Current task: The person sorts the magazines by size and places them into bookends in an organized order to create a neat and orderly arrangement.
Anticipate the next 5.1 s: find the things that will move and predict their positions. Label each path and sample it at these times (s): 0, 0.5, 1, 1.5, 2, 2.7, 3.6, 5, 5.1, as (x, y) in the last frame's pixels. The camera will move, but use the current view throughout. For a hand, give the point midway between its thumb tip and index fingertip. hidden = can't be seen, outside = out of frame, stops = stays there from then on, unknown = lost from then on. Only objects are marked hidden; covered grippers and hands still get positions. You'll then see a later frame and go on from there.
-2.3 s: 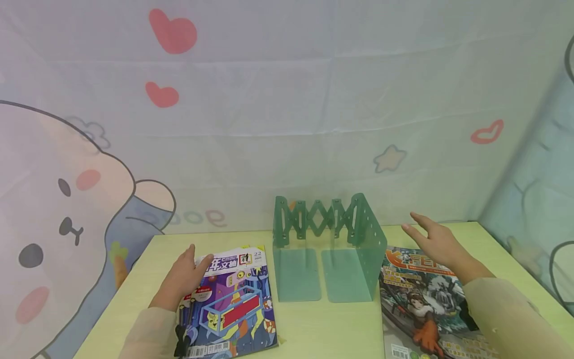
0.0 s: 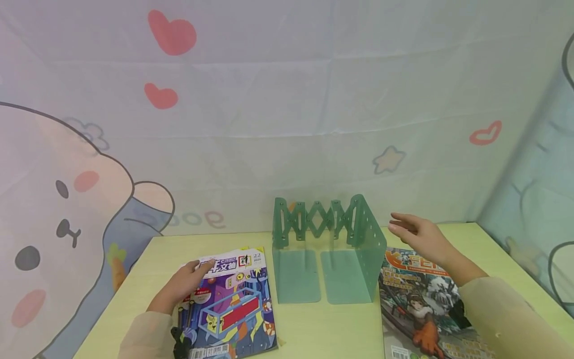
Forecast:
left hand: (209, 256) (207, 252) (197, 253) (199, 249) (203, 246) (206, 244) (206, 239) (205, 234) (205, 233)
right hand: (382, 217) (372, 223) (368, 218) (368, 219) (368, 219) (366, 219) stops

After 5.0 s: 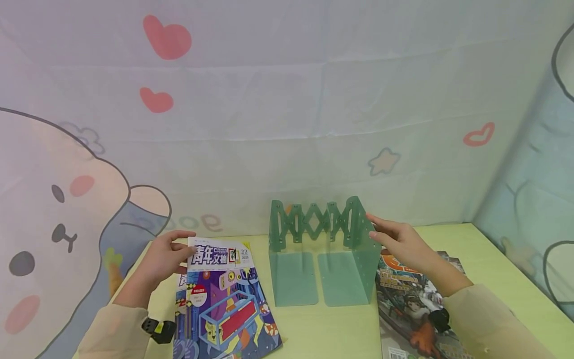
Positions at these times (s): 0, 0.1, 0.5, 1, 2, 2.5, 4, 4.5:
left hand: (200, 237) (201, 237) (199, 236) (200, 235) (200, 236) (202, 239) (208, 249) (201, 247)

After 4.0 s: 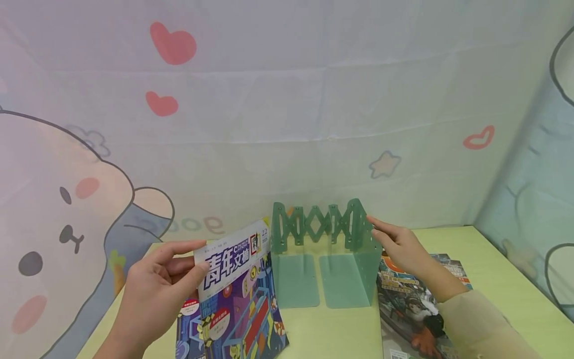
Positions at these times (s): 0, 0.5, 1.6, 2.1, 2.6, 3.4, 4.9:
purple illustrated magazine: (240, 297) (239, 297) (247, 297) (249, 298) (250, 299) (257, 293) (267, 284)
left hand: (211, 249) (205, 247) (209, 249) (215, 246) (217, 245) (229, 241) (243, 237)
right hand: (362, 222) (363, 222) (362, 222) (366, 227) (368, 233) stops

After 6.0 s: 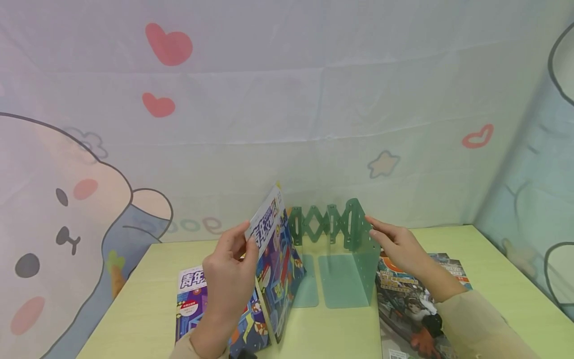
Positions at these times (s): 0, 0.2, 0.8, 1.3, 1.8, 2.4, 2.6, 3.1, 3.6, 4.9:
purple illustrated magazine: (277, 262) (279, 260) (280, 254) (279, 250) (279, 247) stops
left hand: (252, 227) (254, 226) (256, 226) (259, 224) (259, 223) (260, 225) (260, 225) (262, 225) (262, 227) (260, 239)

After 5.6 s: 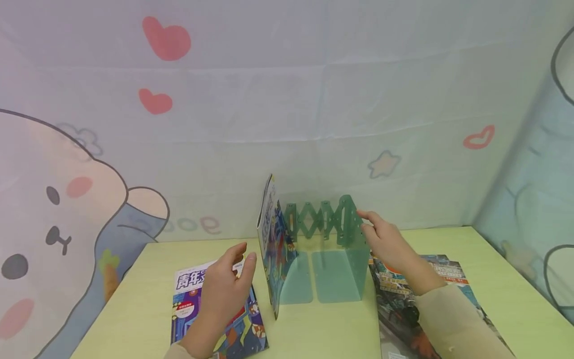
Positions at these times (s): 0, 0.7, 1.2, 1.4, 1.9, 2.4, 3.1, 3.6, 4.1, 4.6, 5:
left hand: (251, 244) (237, 247) (223, 248) (218, 249) (209, 251) (203, 252) (201, 254) (198, 259) (198, 271) (198, 281) (194, 281)

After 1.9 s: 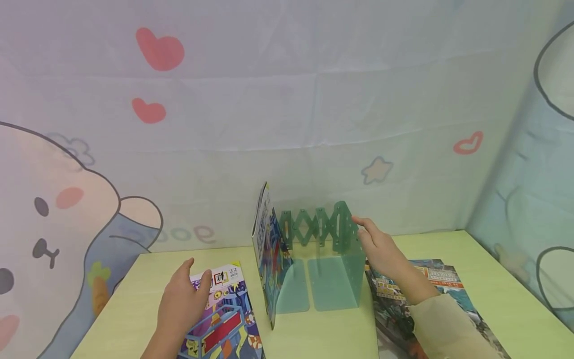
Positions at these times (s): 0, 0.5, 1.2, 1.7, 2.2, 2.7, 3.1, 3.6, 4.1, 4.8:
left hand: (203, 260) (197, 261) (195, 263) (191, 269) (191, 281) (192, 291) (188, 291) (182, 286) stops

